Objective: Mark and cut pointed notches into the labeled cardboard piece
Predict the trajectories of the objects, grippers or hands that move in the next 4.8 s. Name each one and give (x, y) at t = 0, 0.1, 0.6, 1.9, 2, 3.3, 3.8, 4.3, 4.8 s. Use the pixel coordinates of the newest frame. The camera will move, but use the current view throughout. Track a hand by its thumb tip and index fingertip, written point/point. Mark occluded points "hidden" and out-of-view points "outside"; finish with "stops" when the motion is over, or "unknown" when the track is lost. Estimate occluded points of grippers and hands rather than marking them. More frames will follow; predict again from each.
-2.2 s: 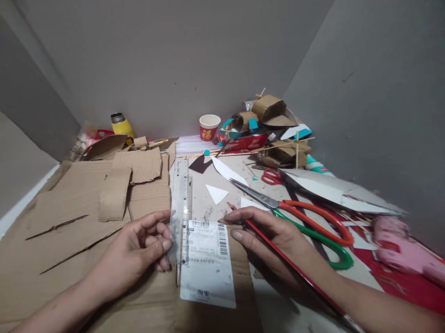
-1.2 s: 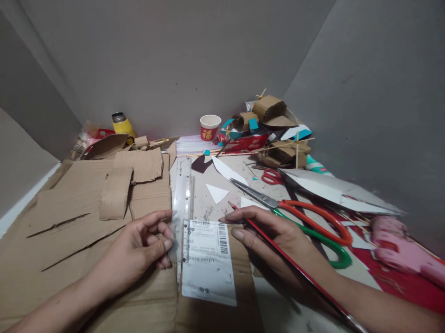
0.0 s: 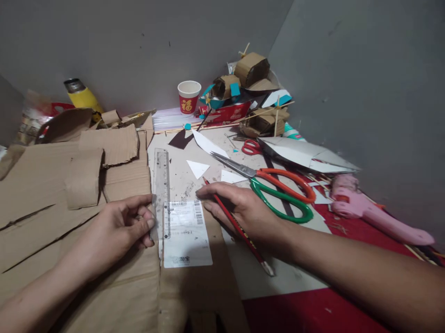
red and black pencil: (238, 227) (240, 225) (250, 226) (251, 232) (250, 232) (238, 227) (229, 238) (229, 241) (230, 243)
left hand: (164, 219)/(157, 202) (164, 218)/(157, 202) (161, 217)/(158, 201) (160, 218)/(159, 202) (160, 218)/(158, 202) (156, 217)/(161, 200) (157, 217)/(161, 199) (156, 217)/(163, 202) (155, 217)/(162, 210)
right hand: (207, 202)/(198, 200) (208, 200)/(199, 196) (210, 196)/(200, 192) (209, 201)/(198, 197) (209, 201)/(197, 197) (178, 240)/(182, 243) (178, 240)/(180, 250) stops

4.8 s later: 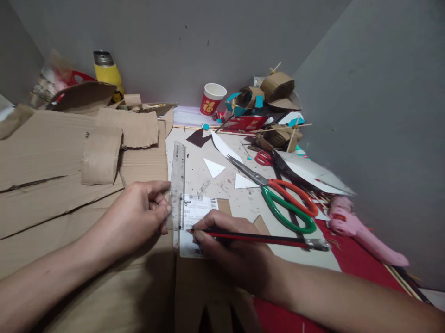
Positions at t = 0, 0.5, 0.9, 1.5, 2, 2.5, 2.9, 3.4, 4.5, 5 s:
clear plastic ruler: (177, 186) (178, 186) (177, 186) (177, 187) (177, 187) (205, 191) (230, 267) (229, 246) hidden hidden
red and black pencil: (257, 239) (259, 238) (259, 237) (258, 238) (266, 230) (344, 256) (324, 316) (295, 285) hidden hidden
notched cardboard piece with white label: (207, 265) (207, 265) (207, 265) (207, 265) (207, 265) (207, 265) (207, 265) (207, 265) (207, 265) (216, 264)
left hand: (176, 204)/(181, 200) (175, 205)/(179, 204) (175, 204)/(178, 204) (173, 204)/(178, 196) (174, 204)/(176, 197) (193, 208)/(192, 191) (205, 242)/(215, 234) (187, 258)/(208, 252) (188, 229)/(183, 188) (203, 252)/(196, 205)
right hand: (199, 234)/(200, 244) (198, 233)/(199, 243) (198, 234)/(199, 243) (198, 235)/(198, 244) (202, 224)/(198, 230) (273, 228)/(274, 186) (283, 277)/(260, 249) (257, 259)/(245, 237) unknown

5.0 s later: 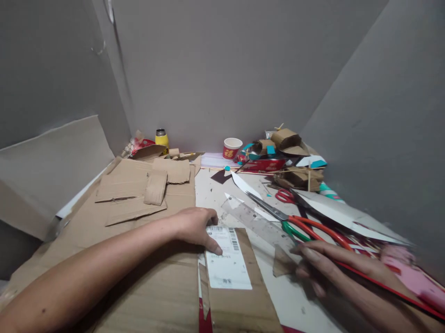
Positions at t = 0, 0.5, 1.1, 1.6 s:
clear plastic ruler: hidden (315, 198) (287, 218) (310, 200)
red and black pencil: hidden (435, 280) (414, 292) outside
notched cardboard piece with white label: (235, 280) (231, 222) (227, 217) (247, 294)
left hand: (222, 261)/(218, 227) (202, 207)/(202, 205) (226, 252)/(217, 242) (222, 235)/(217, 244)

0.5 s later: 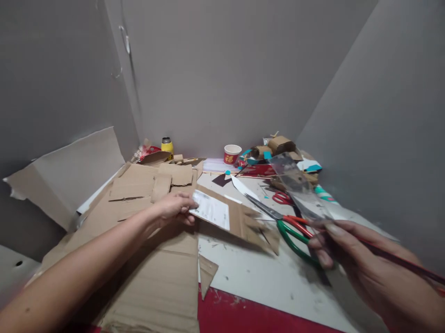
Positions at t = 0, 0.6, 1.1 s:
clear plastic ruler: (299, 194) (276, 212) (294, 196)
red and black pencil: (389, 257) (376, 270) outside
notched cardboard piece with white label: (229, 217) (225, 213) (240, 276)
left hand: (203, 203)/(204, 203) (224, 241)/(216, 234) (219, 226)/(215, 234)
right hand: (321, 223)/(313, 229) (296, 231)/(289, 234) (324, 228)/(313, 235)

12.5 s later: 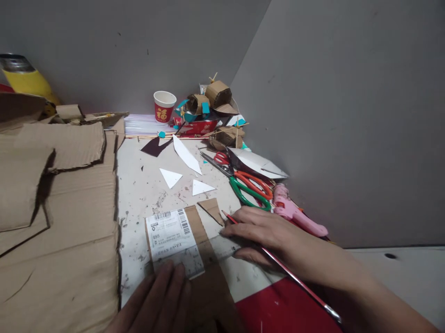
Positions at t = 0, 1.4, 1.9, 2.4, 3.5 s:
clear plastic ruler: (202, 256) (201, 258) (202, 255) (201, 256) (160, 270)
red and black pencil: (280, 264) (279, 268) (280, 268) (296, 271) (202, 232)
right hand: (234, 252)/(220, 240) (235, 254)/(221, 243) (234, 253)/(220, 241) (245, 252)/(223, 234) (156, 249)/(174, 261)

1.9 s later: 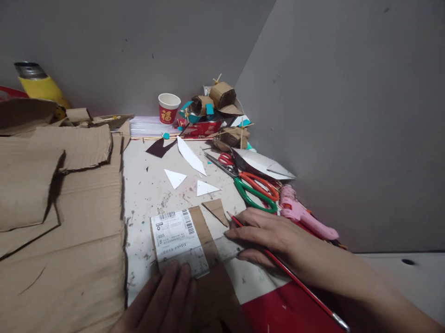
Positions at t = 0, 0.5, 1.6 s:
clear plastic ruler: (207, 255) (206, 256) (165, 269)
red and black pencil: (286, 270) (303, 273) (206, 232)
right hand: (239, 255)/(224, 242) (250, 253)/(228, 235) (161, 248)/(179, 260)

